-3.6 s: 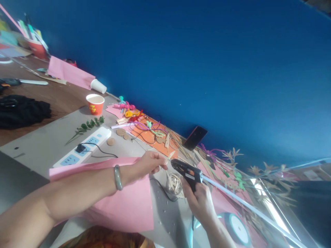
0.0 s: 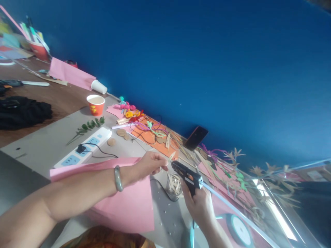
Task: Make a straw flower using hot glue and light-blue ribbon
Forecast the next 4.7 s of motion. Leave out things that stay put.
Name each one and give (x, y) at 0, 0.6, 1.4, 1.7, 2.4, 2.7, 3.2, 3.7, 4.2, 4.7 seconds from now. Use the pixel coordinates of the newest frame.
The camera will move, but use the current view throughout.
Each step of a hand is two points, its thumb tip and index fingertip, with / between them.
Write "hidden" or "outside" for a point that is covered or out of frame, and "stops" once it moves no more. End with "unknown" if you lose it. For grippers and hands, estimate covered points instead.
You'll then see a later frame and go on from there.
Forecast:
black hot glue gun: (189, 176) (188, 176) (191, 177) (189, 176) (188, 176) (188, 176) (188, 176) (188, 175) (216, 177) (203, 184)
right hand: (182, 181)/(184, 192) (182, 181)/(184, 191) (183, 182)/(183, 188) (182, 181)/(184, 194) (182, 181)/(184, 194) (182, 181)/(184, 193) (182, 181)/(183, 192) (182, 181)/(183, 193) (204, 181)/(205, 188) (200, 185)/(203, 195)

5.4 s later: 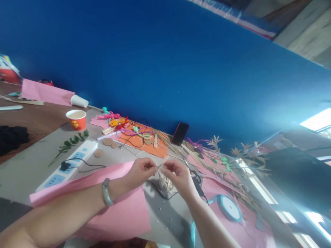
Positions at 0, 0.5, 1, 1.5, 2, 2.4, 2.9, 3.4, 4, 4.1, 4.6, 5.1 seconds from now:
straw flower on a thin stem: (160, 166) (160, 167) (161, 165) (161, 162) (156, 152) (156, 152) (158, 153) (157, 153) (155, 151) stops
small straw petal: hidden hidden hidden hidden hidden hidden (169, 174) (170, 171) hidden hidden hidden (163, 159)
left hand: (156, 168)/(156, 171) (157, 169)/(156, 171) (156, 169)/(156, 171) (156, 167)/(155, 169) (155, 158)/(152, 163) (155, 158)/(153, 162) (155, 159)/(153, 163) (155, 160)/(153, 163) (154, 157)/(152, 161) (154, 157)/(152, 161) (153, 158)/(151, 162) (154, 154)/(152, 161)
right hand: (162, 168)/(162, 165) (163, 165)/(164, 172) (164, 162)/(164, 170) (170, 154)/(170, 157) (167, 179)/(167, 181) (167, 177)/(168, 181) (169, 174)/(169, 173) (172, 170)/(172, 171) (161, 162)/(157, 161) (161, 162)/(158, 162) (162, 164)/(159, 164) (164, 157)/(165, 159)

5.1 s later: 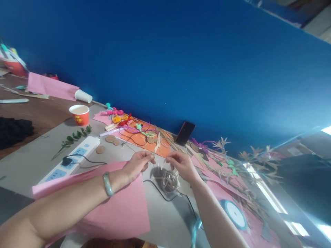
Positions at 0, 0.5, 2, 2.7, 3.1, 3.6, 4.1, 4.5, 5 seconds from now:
straw flower on a thin stem: (156, 149) (161, 154) (162, 157) stops
left hand: (156, 154)/(154, 161) (159, 161)/(156, 164) (159, 163)/(156, 166) stops
right hand: (167, 157)/(167, 160) (171, 161)/(172, 161) (164, 159)/(165, 164) (166, 160)/(167, 166) (166, 160)/(166, 166) (166, 159)/(165, 166) stops

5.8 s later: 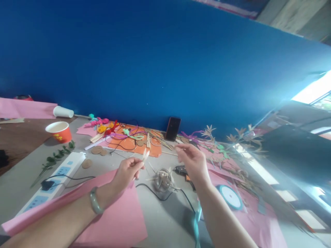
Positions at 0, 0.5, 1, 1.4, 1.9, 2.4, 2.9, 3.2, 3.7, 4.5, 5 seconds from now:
black hot glue gun: (183, 171) (188, 173) (198, 165) (175, 173) (166, 170) stops
right hand: (176, 149)/(174, 148) (191, 180)/(195, 182) (192, 177)/(193, 175) (173, 182)/(173, 188) (164, 178)/(167, 186) (163, 178)/(170, 186) (163, 178)/(172, 188) (163, 177)/(174, 189) (163, 178)/(174, 190) (163, 178)/(173, 188) (163, 178)/(169, 185)

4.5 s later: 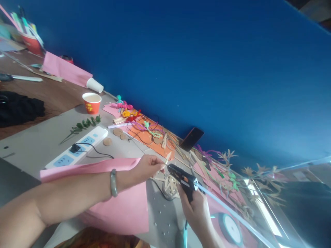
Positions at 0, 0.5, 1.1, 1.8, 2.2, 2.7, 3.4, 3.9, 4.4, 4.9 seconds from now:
black hot glue gun: (185, 179) (187, 180) (210, 182) (204, 189) stops
straw flower on a thin stem: (168, 159) (167, 159) (168, 160) (171, 165) (172, 166) (171, 167) (171, 166) (170, 164) stops
left hand: (165, 166)/(164, 169) (165, 166)/(164, 168) (165, 165)/(163, 169) (167, 171)/(166, 173) (168, 172)/(166, 174) (167, 172)/(165, 173) (165, 172)/(165, 174) (161, 169)/(164, 172) stops
right hand: (179, 185)/(185, 199) (179, 186)/(181, 194) (204, 188)/(204, 190) (180, 183)/(176, 178) (172, 173)/(169, 173) (170, 171)/(168, 175) (170, 170)/(166, 173) (171, 172)/(165, 169) stops

